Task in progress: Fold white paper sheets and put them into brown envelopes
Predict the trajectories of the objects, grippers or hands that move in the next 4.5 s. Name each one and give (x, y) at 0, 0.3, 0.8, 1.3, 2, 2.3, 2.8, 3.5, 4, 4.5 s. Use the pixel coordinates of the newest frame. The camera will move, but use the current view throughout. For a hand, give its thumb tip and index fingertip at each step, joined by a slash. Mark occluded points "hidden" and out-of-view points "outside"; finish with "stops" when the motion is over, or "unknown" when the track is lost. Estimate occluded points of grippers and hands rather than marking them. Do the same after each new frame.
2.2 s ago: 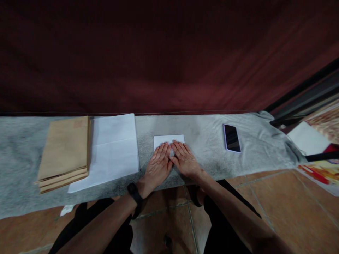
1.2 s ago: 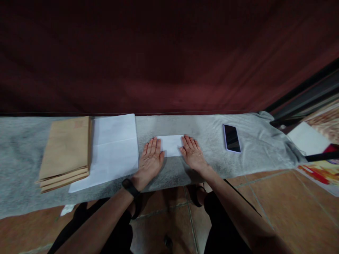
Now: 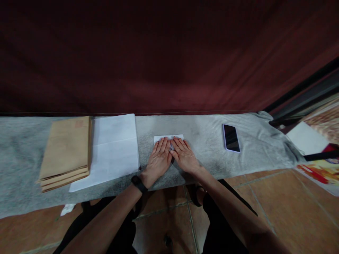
left hand: (169, 154)/(170, 142) (169, 152)/(168, 140) (166, 149)/(163, 138) (163, 149)/(159, 137) (163, 149)/(159, 137) (164, 149)/(159, 138) (163, 149)/(159, 138) (170, 154)/(167, 141) (166, 152)/(162, 140) (160, 151)/(156, 139)
right hand: (172, 152)/(171, 142) (173, 151)/(172, 141) (177, 148)/(178, 138) (182, 146)/(182, 137) (185, 144)/(187, 133) (171, 153)/(170, 142) (173, 153)/(172, 142) (175, 152)/(175, 141) (178, 150)/(178, 139) (183, 147)/(183, 138)

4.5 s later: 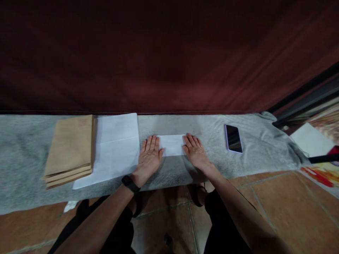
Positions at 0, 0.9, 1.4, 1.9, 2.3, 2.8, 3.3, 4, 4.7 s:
brown envelope: (71, 145) (63, 140) (58, 138) (111, 134) (152, 131) (159, 130) (161, 126) (160, 145) (161, 145)
right hand: (185, 147)/(184, 137) (172, 155)/(170, 144) (172, 155)/(170, 144) (171, 152)/(170, 143) (170, 146)/(169, 141) (175, 144)/(173, 142) (187, 135)/(186, 134) (178, 143)/(176, 139) (179, 143)/(176, 139)

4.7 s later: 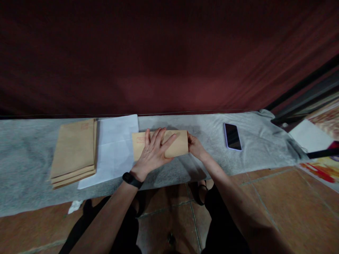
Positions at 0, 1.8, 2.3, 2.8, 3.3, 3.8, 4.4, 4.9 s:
folded white paper: (169, 145) (169, 145) (169, 145) (169, 145) (169, 145) (172, 145) (171, 144) (188, 125)
brown envelope: (161, 145) (168, 153) (168, 153) (168, 150) (158, 143) (140, 134) (138, 135) (142, 138)
left hand: (172, 157)/(175, 135) (173, 164)/(182, 146) (171, 165)/(179, 144) (169, 161)/(177, 140) (162, 154)/(166, 131) (148, 144)/(141, 120) (145, 145)/(141, 123) (148, 149)/(144, 125)

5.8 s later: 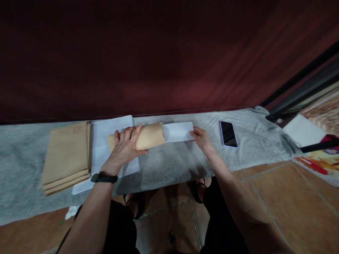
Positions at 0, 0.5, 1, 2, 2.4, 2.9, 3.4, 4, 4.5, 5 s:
brown envelope: (137, 138) (147, 141) (154, 142) (156, 142) (160, 138) (160, 131) (162, 132) (161, 131) (167, 140) (168, 140)
left hand: (146, 150)/(140, 126) (154, 153)/(152, 128) (159, 156)/(158, 130) (162, 156)/(160, 131) (163, 152)/(158, 128) (168, 145)/(165, 139) (167, 145)/(163, 140) (165, 146)/(161, 138) unknown
right hand: (189, 132)/(189, 135) (183, 133)/(185, 140) (176, 140)/(176, 144) (178, 141)/(180, 136) (180, 140)/(181, 139) (179, 142)/(179, 138) (179, 142)/(178, 141) (182, 140)/(181, 139) (173, 152)/(171, 141) (171, 157)/(170, 147)

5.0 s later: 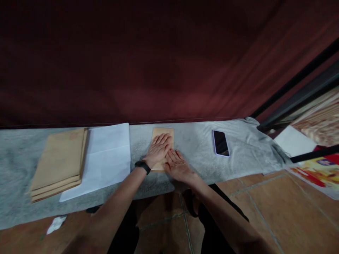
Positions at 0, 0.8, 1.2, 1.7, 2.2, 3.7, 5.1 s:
left hand: (169, 146)/(172, 138) (159, 170)/(163, 159) (155, 167)/(160, 157) (149, 167)/(152, 155) (154, 165)/(148, 150) (160, 166)/(163, 155) (178, 186)/(180, 169)
right hand: (164, 165)/(164, 155) (167, 168)/(162, 160) (160, 176)/(157, 164) (164, 181)/(168, 165) (162, 178)/(168, 163) (168, 161)/(167, 151) (165, 140)/(168, 132)

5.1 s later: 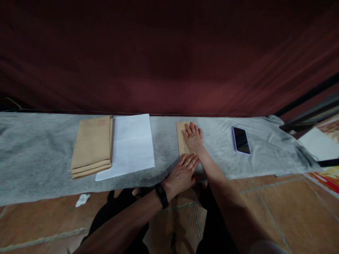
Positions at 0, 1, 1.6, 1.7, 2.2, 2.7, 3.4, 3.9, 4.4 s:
brown envelope: (187, 140) (188, 138) (215, 135) (216, 137) stops
white paper sheet: (129, 145) (129, 145) (129, 145) (129, 145) (129, 145) (129, 145) (130, 144) (168, 145) (181, 150)
left hand: (199, 178)/(200, 161) (200, 178)/(200, 161) (197, 171)/(198, 156) (195, 169)/(196, 155) (170, 152)/(166, 140) (153, 154)/(147, 149) (149, 146)/(146, 151) (185, 157)/(186, 159) (177, 153)/(175, 144)
right hand: (184, 132)/(186, 125) (200, 146)/(199, 145) (226, 143)/(223, 143) (228, 144)/(226, 144) (207, 144)/(209, 136) (200, 147)/(203, 139) (200, 146)/(203, 139) (185, 147)/(182, 147) unknown

